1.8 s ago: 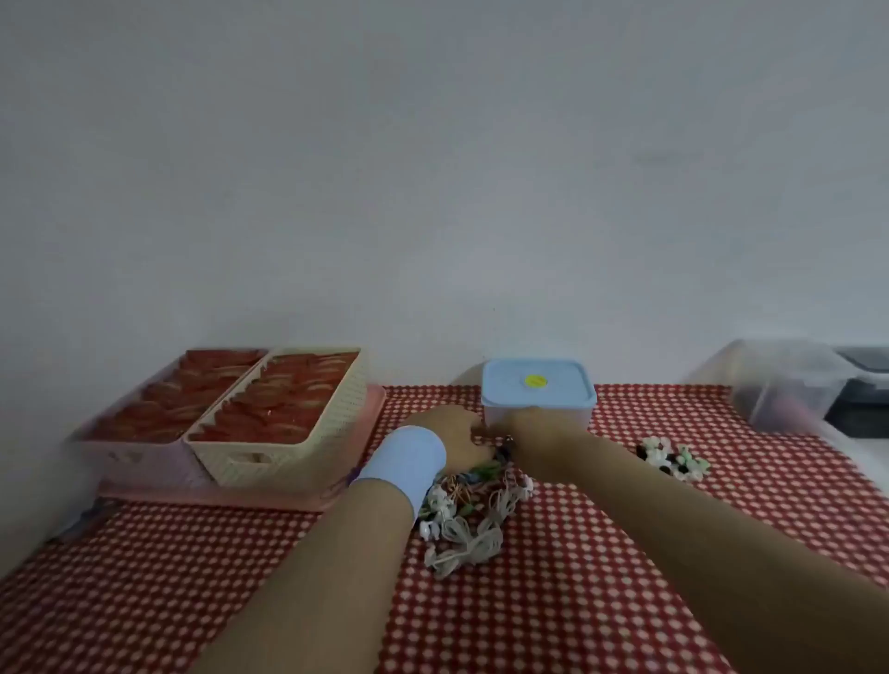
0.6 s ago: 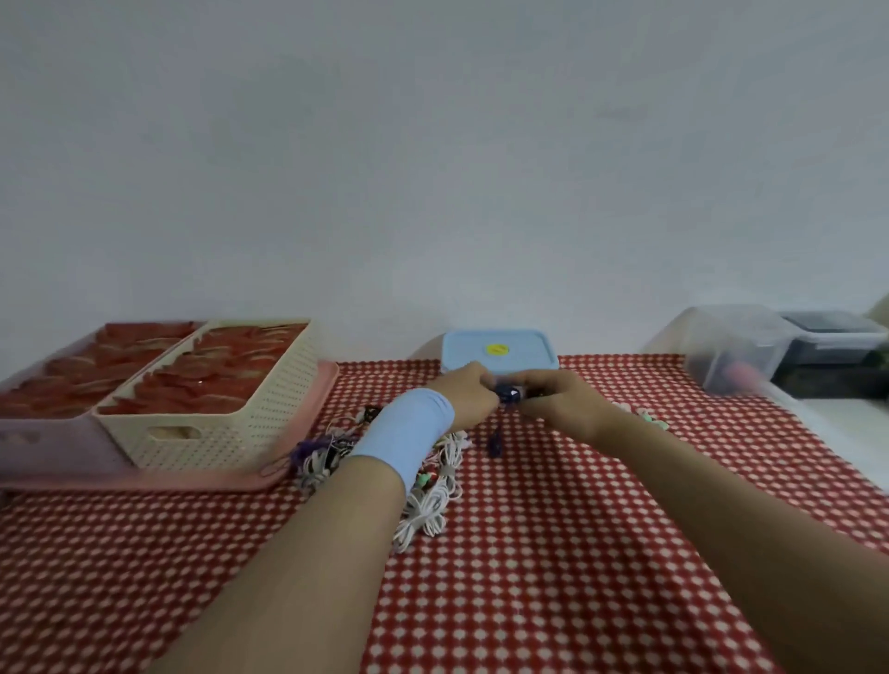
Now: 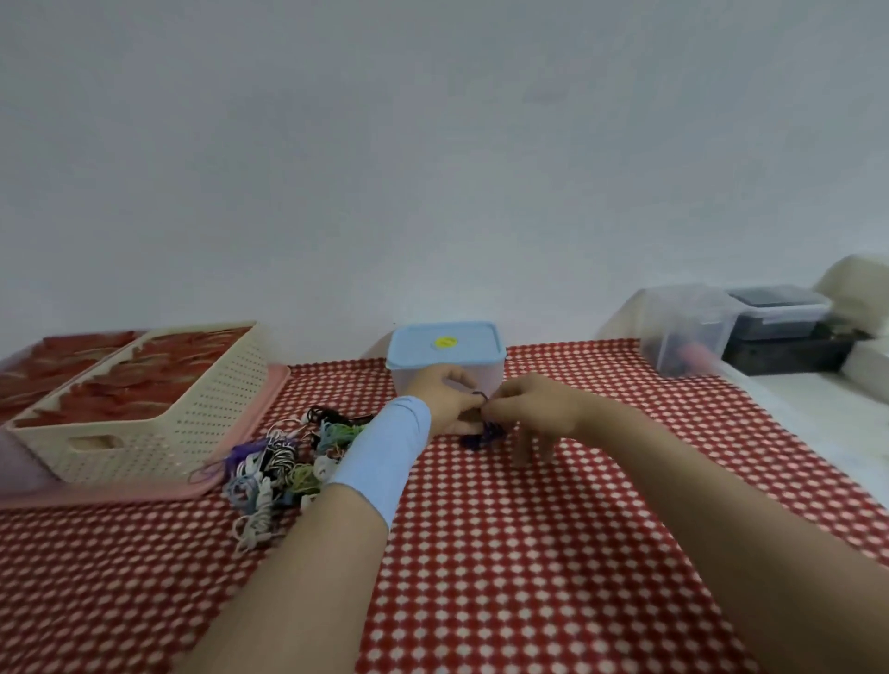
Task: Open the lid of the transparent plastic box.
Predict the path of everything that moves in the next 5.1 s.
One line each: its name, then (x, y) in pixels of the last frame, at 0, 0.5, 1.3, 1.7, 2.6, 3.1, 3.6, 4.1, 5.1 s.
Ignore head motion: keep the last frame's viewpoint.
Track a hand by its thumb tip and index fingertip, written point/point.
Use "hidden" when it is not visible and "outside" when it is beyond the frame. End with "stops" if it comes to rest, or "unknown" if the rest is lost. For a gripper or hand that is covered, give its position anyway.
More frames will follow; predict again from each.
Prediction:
dark blue earphones: (482, 434) (470, 419) (483, 426) (482, 429) (484, 428) (483, 429) stops
left hand: (485, 402)/(477, 386) (481, 393)/(490, 371) (502, 383)/(513, 379) (503, 386)/(520, 376) (491, 391)/(503, 380) (489, 384)/(499, 380) (488, 385)/(495, 381) (490, 385)/(497, 381) (488, 389)/(496, 390)
right hand: (477, 414)/(485, 423) (492, 397)/(504, 413) (555, 411)/(550, 408) (545, 395)/(547, 398) (532, 398)/(528, 401) (508, 376)/(497, 381) (501, 375)/(493, 381) (500, 377)/(492, 382) (505, 385)/(493, 383)

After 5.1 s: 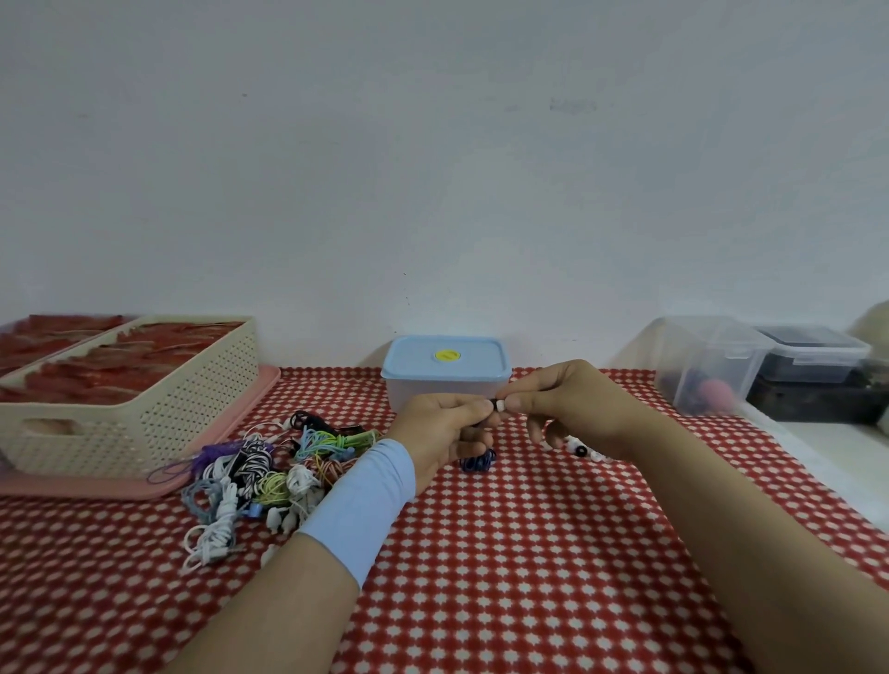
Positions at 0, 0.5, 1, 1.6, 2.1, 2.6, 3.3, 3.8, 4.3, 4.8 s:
white silicone ear tip: (500, 406) (502, 403) (494, 398) (492, 387) (498, 395) stops
left hand: (489, 407)/(497, 409) (496, 408)/(507, 409) (490, 400)/(497, 404) (488, 395)/(493, 392) (488, 400)/(493, 398) (491, 405)/(501, 402) (485, 402)/(490, 395) stops
right hand: (508, 404)/(495, 402) (507, 400)/(496, 402) (499, 399)/(495, 398) (498, 389)/(492, 385) (504, 394)/(492, 391) (505, 394)/(494, 399) (505, 395)/(492, 397) (503, 401)/(494, 403) (498, 401)/(491, 408) (504, 396)/(493, 396)

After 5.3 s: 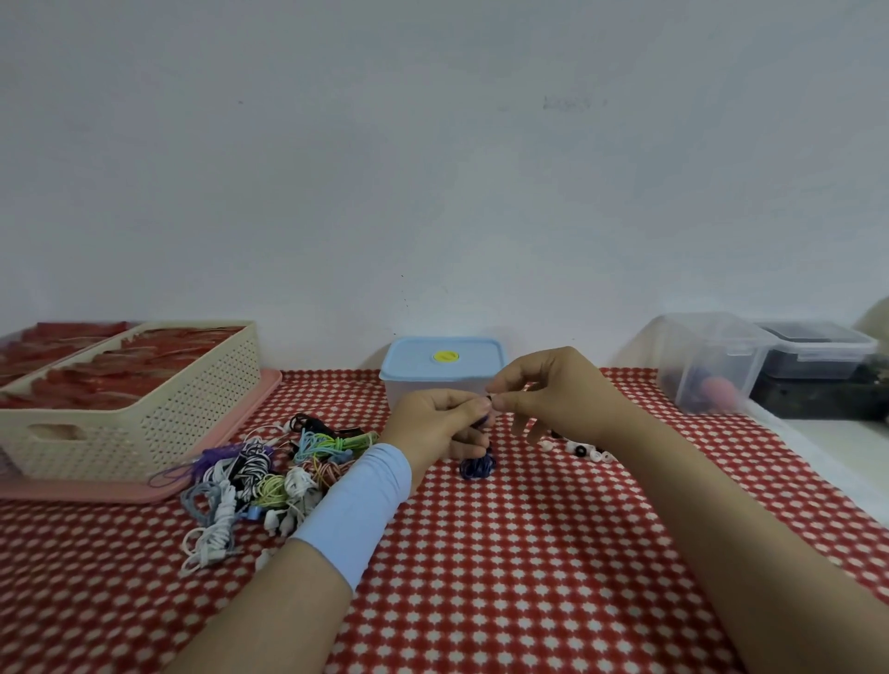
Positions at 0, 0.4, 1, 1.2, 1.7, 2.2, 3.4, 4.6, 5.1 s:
dark blue earphones: (476, 464) (476, 462) (476, 462) (477, 460) (470, 466) (470, 466) (460, 480) (464, 436) (455, 461)
white silicone ear tip: (489, 397) (493, 394) (496, 410) (496, 424) hidden hidden hidden (458, 499) hidden
left hand: (487, 405)/(493, 407) (492, 407)/(489, 397) (489, 420)/(489, 409) (486, 432)/(490, 420) (456, 405)/(473, 405) (446, 423)/(450, 443) (472, 428)/(480, 430) (477, 396)/(482, 413) (484, 396)/(490, 387)
right hand: (495, 401)/(493, 400) (497, 392)/(493, 391) (498, 410)/(492, 409) (504, 401)/(502, 411) (525, 434)/(517, 436) (496, 419)/(481, 426) (507, 416)/(502, 419) (483, 430)/(487, 427) (486, 407)/(489, 405)

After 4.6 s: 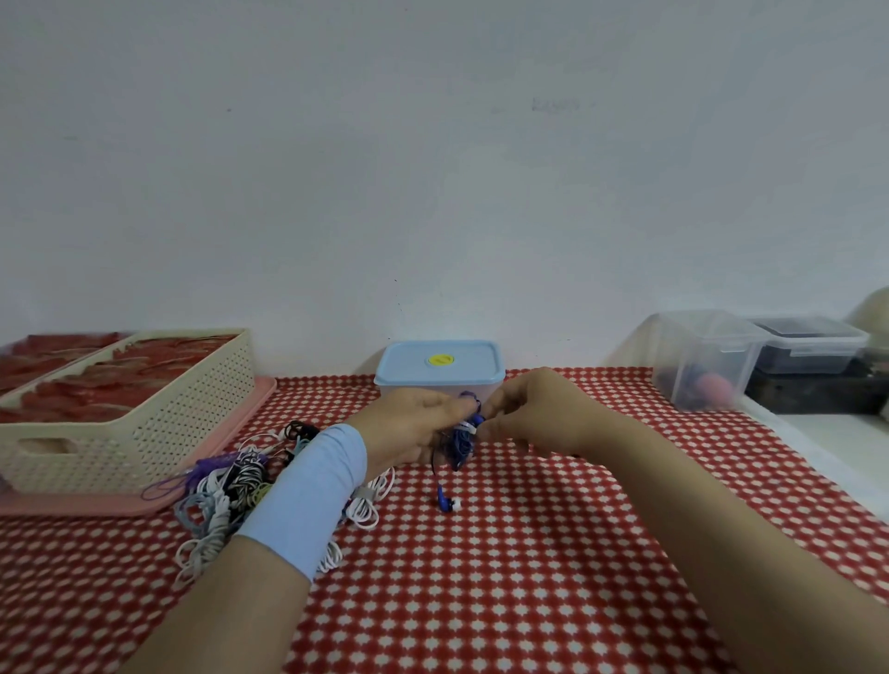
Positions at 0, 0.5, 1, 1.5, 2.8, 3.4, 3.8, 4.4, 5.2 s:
dark blue earphones: (460, 439) (451, 465) (455, 465) (469, 467) (468, 476) stops
white silicone ear tip: hidden hidden hidden (482, 392) (486, 400) (488, 410) (482, 406) (478, 398) (481, 397)
left hand: (472, 399)/(478, 416) (480, 398)/(485, 389) (463, 394)/(477, 391) (470, 395)/(484, 393) (477, 403)/(486, 410) (478, 409)/(486, 419) (476, 414)/(486, 420) (474, 403)/(483, 408) (472, 404)/(484, 412)
right hand: (479, 433)/(483, 430) (482, 410)/(484, 408) (494, 388)/(486, 374) (484, 393)/(473, 386) (489, 401)/(483, 395) (495, 409)/(484, 407) (486, 407)/(479, 408) (484, 397)/(479, 398) (481, 404)/(480, 402)

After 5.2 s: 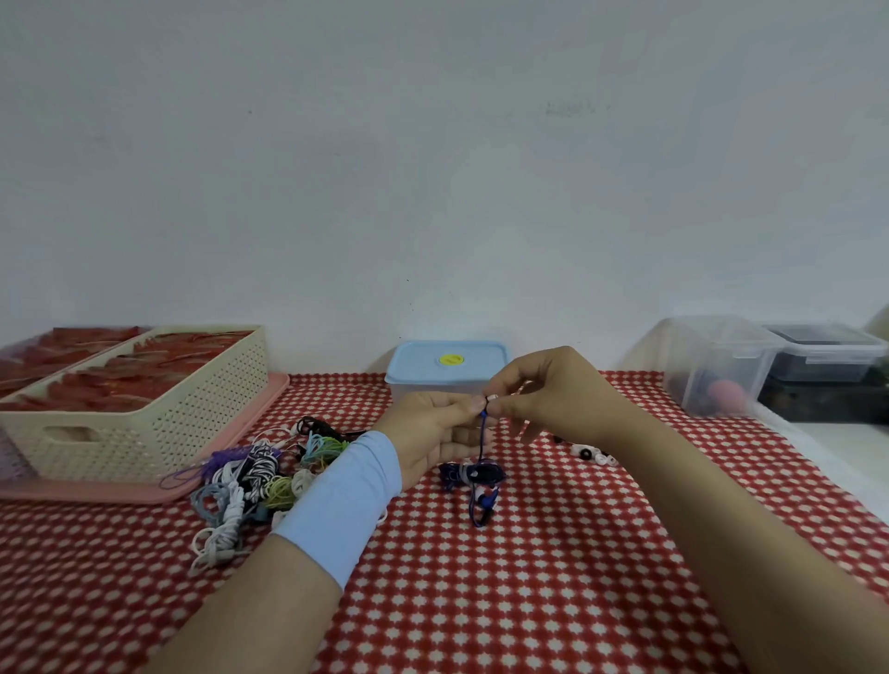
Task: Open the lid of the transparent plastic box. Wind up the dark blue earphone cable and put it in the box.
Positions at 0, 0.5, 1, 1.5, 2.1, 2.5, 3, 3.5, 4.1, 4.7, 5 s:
light blue box lid with yellow sticker: (450, 361) (450, 361) (450, 361) (450, 361) (450, 361) (450, 360) (442, 353) (454, 324) (612, 386) (591, 398) (591, 398)
left hand: (482, 404)/(493, 412) (486, 398)/(496, 393) (487, 407)/(495, 401) (485, 398)/(486, 393) (474, 395)/(471, 401) (418, 383)/(417, 364) (414, 378)/(410, 336) (425, 329)/(415, 334) (602, 414)/(586, 381) (467, 442)/(474, 444) (455, 471)/(462, 446)
right hand: (490, 404)/(489, 402) (495, 390)/(489, 383) (494, 399)/(485, 398) (493, 401)/(484, 391) (503, 442)/(499, 438) (495, 382)/(491, 361) (462, 375)/(483, 360) (498, 342)/(488, 331) (632, 397)/(620, 391) (473, 486)/(483, 455) (480, 474)/(474, 467)

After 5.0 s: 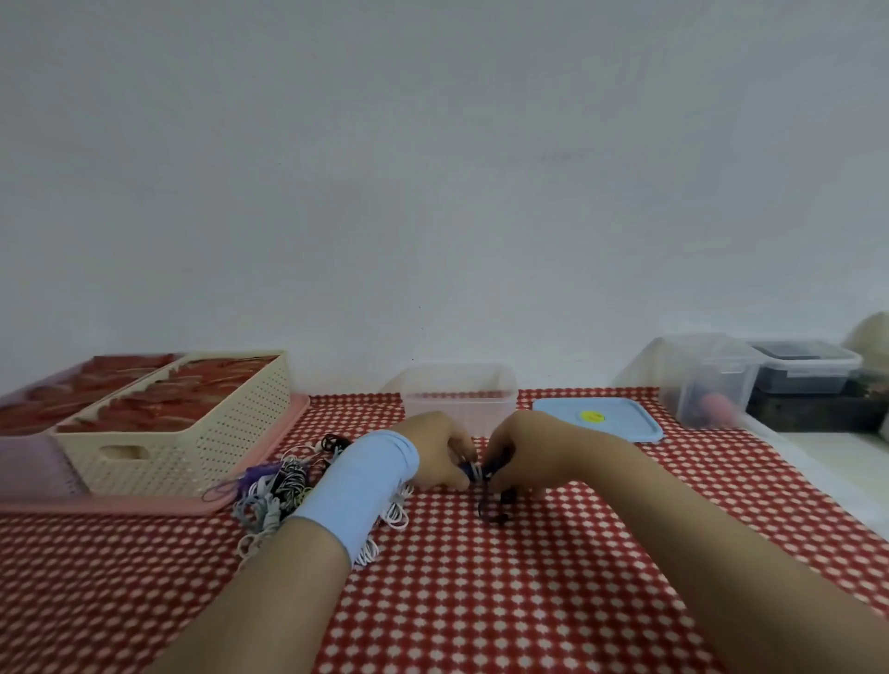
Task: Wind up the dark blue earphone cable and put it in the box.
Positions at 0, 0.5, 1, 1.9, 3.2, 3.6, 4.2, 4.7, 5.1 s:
dark blue earphones: (486, 481) (454, 335) (457, 419) stops
lime green earphones: (375, 455) (375, 455) (375, 455) (375, 455) (493, 384) (507, 383) (514, 371) (498, 409) (543, 473)
light blue earphones: (356, 466) (356, 466) (356, 466) (356, 466) (486, 438) (452, 449) (425, 471) stops
left hand: (468, 481)/(474, 458) (439, 342)/(447, 324) (424, 389)/(433, 377) (380, 408)/(393, 406) (496, 419)/(489, 397) (448, 434)/(462, 419) (469, 416)/(472, 420) (423, 434)/(454, 430) (530, 470)/(539, 472)
right hand: (491, 483)/(485, 477) (468, 343)/(461, 333) (442, 382)/(444, 373) (419, 375)/(411, 385) (502, 379)/(488, 387) (519, 375)/(507, 375) (521, 357)/(511, 363) (499, 391)/(496, 403) (572, 423)/(559, 425)

